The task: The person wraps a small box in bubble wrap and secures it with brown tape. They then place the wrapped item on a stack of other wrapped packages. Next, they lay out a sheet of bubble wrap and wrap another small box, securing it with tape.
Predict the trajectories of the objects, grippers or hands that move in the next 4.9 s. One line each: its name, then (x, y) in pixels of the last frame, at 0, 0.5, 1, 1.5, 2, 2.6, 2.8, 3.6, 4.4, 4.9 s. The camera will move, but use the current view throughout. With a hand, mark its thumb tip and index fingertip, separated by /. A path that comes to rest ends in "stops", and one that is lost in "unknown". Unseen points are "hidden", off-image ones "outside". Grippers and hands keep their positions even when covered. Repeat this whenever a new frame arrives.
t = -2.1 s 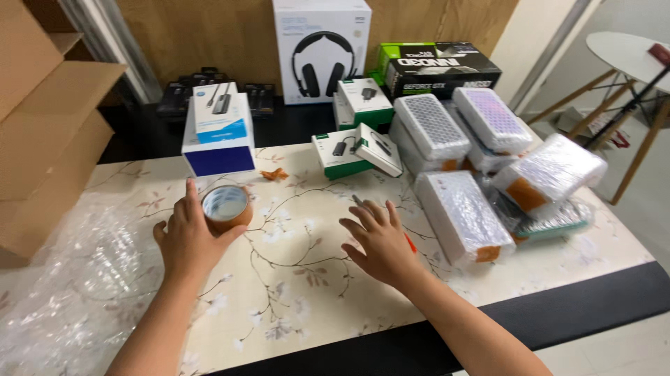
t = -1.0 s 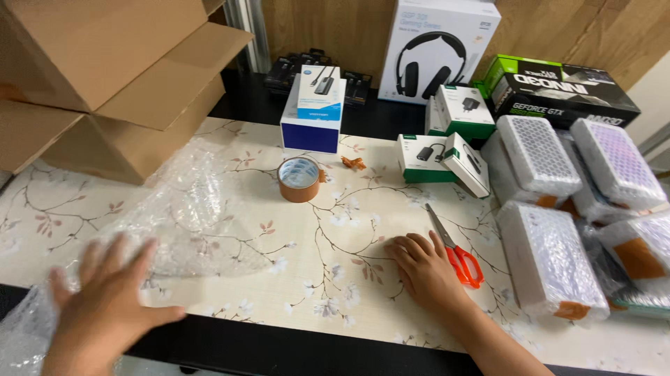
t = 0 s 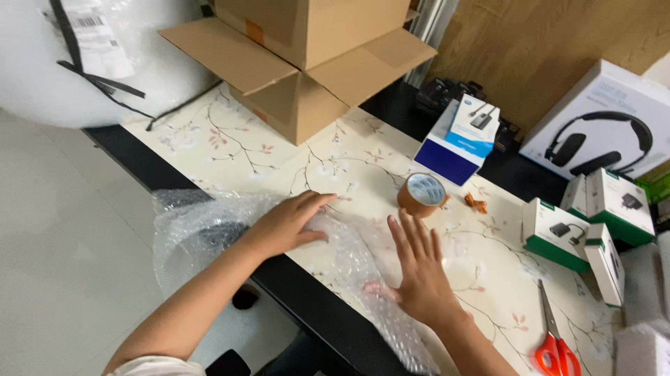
bubble wrap sheet: (314, 245) (322, 256) (337, 188) (421, 231) (420, 279) (395, 279) (385, 290) (389, 277) (377, 280) (401, 288)
left hand: (328, 240)/(335, 198) (228, 292)/(219, 232) (211, 138)/(230, 105) (329, 189)/(343, 143) (341, 196)/(354, 155) (318, 300)/(310, 297) (322, 255)/(330, 255) (343, 189)/(329, 175) (341, 300)/(366, 251) (388, 312)/(408, 247)
right hand: (364, 287)/(391, 217) (426, 256)/(425, 237) (465, 280)/(460, 271) (549, 306)/(542, 312) outside/(617, 341) (588, 369)/(621, 317) outside/(576, 339) (562, 337)/(615, 304) (459, 351)/(480, 297) (457, 358)/(478, 297)

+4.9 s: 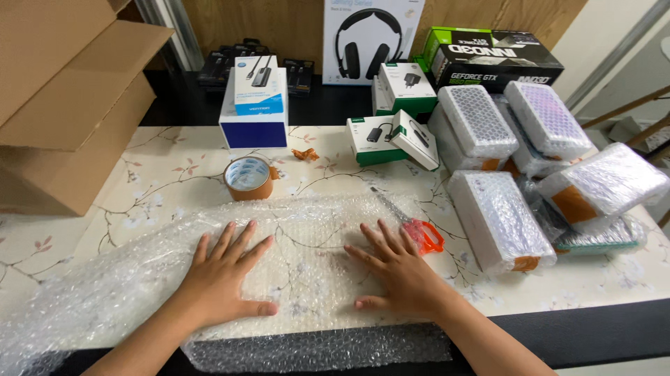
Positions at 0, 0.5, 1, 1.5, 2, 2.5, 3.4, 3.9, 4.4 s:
bubble wrap sheet: (267, 287) (273, 264) (235, 273) stops
white and blue Ethernet adapter box: (258, 84) (258, 84) (258, 84) (258, 84) (258, 84) (255, 76) (256, 82) (271, 85) (324, 178)
slim white and green adapter box: (415, 139) (415, 139) (408, 132) (381, 123) stops
left hand: (279, 311)/(271, 237) (305, 294)/(295, 222) (302, 287)/(294, 221) (303, 287)/(290, 218) (286, 148)/(241, 97) (284, 100)/(230, 69) (279, 114)/(236, 86) (285, 120)/(243, 83) (332, 237)/(297, 177)
right hand: (352, 307)/(345, 244) (355, 292)/(345, 239) (411, 155)/(423, 124) (388, 145)/(379, 128) (333, 196)/(325, 177) (337, 194)/(332, 184) (338, 194)/(330, 184) (339, 191)/(332, 183) (356, 169)/(364, 145)

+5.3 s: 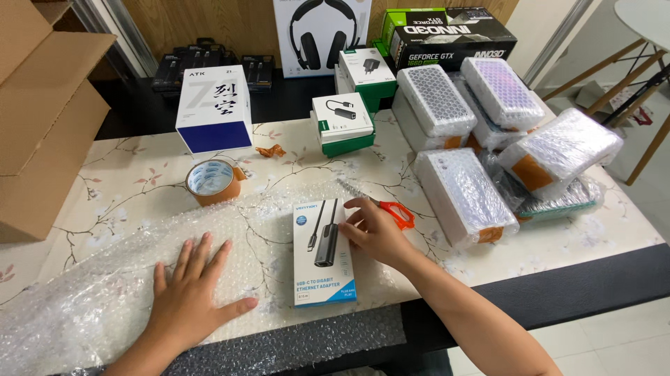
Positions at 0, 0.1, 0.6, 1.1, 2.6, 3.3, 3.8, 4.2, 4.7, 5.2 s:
bubble wrap sheet: (209, 287) (209, 287) (209, 287) (209, 287) (209, 287) (179, 285) (171, 286) (175, 288) (179, 293) (172, 296)
orange-handled scissors: (383, 207) (383, 207) (376, 208) (381, 204) (402, 200) stops
left hand: (255, 300)/(229, 241) (257, 300)/(227, 239) (290, 332)/(295, 227) (282, 333)/(289, 234) (312, 318)/(318, 249) (301, 317)/(309, 251) (304, 315)/(314, 250) (304, 315)/(312, 250) (308, 316)/(314, 254) (365, 250)/(321, 246)
right hand: (340, 226)/(343, 211) (341, 222)/(343, 212) (376, 202)/(374, 193) (389, 194)/(389, 191) (359, 232)/(358, 211) (356, 237)/(358, 211) (343, 227)/(349, 205) (349, 235)/(356, 212) (361, 290)/(369, 285) (349, 290)/(358, 292)

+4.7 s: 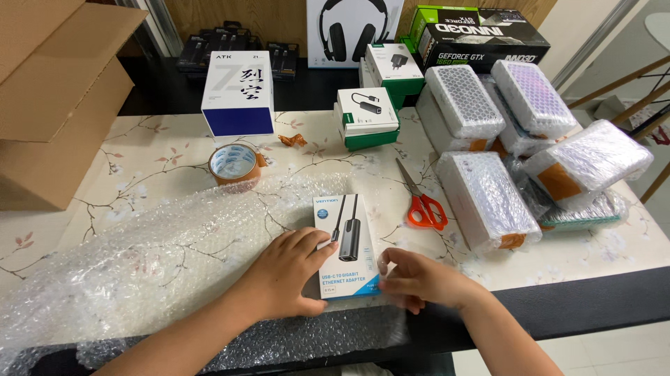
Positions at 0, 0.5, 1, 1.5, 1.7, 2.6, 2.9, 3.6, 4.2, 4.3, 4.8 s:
bubble wrap sheet: (204, 272) (197, 275) (202, 270) (173, 280) (147, 285) (111, 306) (113, 296) (135, 275) (201, 276) stops
white and blue Ethernet adapter box: (347, 247) (345, 248) (345, 250) (325, 247) (315, 247) (293, 253) (298, 255) (338, 246) (345, 257) (343, 254) (332, 276)
left hand: (323, 306)/(333, 245) (386, 245)/(339, 238) (371, 236)/(339, 241) (346, 218)/(322, 241) (316, 221)/(309, 238) (255, 251)/(254, 249) (257, 269)/(253, 241) (264, 236)/(237, 227) (244, 238)/(217, 213) (242, 235)/(216, 211) (240, 229)/(211, 206)
right hand: (378, 284)/(387, 280) (369, 283)/(377, 287) (376, 248)/(374, 244) (342, 233)/(348, 209) (335, 224)/(314, 210) (276, 237)/(257, 248) (268, 264)/(264, 257) (335, 246)/(335, 233) (317, 258)/(356, 212) (299, 264)/(344, 202) (353, 313)/(327, 259)

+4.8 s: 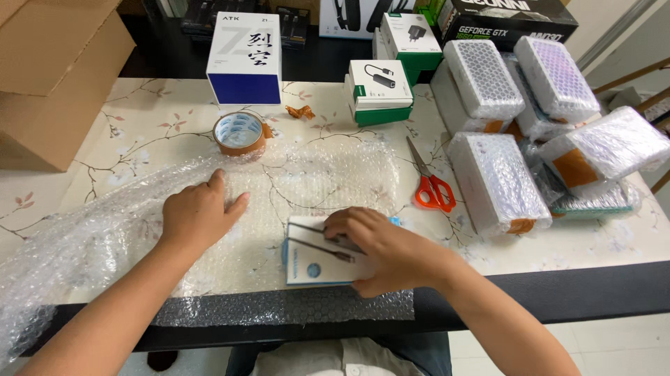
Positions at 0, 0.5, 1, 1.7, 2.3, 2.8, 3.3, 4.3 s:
bubble wrap sheet: (215, 240) (215, 240) (215, 240) (182, 217) (153, 205) (172, 190) (181, 203) (178, 213)
white and blue Ethernet adapter box: (337, 251) (335, 261) (339, 258) (343, 234) (331, 191) (334, 193) (334, 193) (350, 185)
left hand: (244, 200)/(215, 175) (259, 230)/(245, 201) (307, 294)/(325, 285) (315, 243)/(318, 234) (314, 155)/(317, 157) (321, 159)/(315, 151) (302, 160)/(304, 151) (253, 194)/(266, 195)
right hand: (357, 288)/(333, 234) (356, 340)/(332, 264) (355, 326)/(335, 267) (371, 233)/(355, 227) (350, 185)/(354, 171) (327, 230)/(329, 170) (332, 227)/(332, 174) (355, 192)/(347, 171)

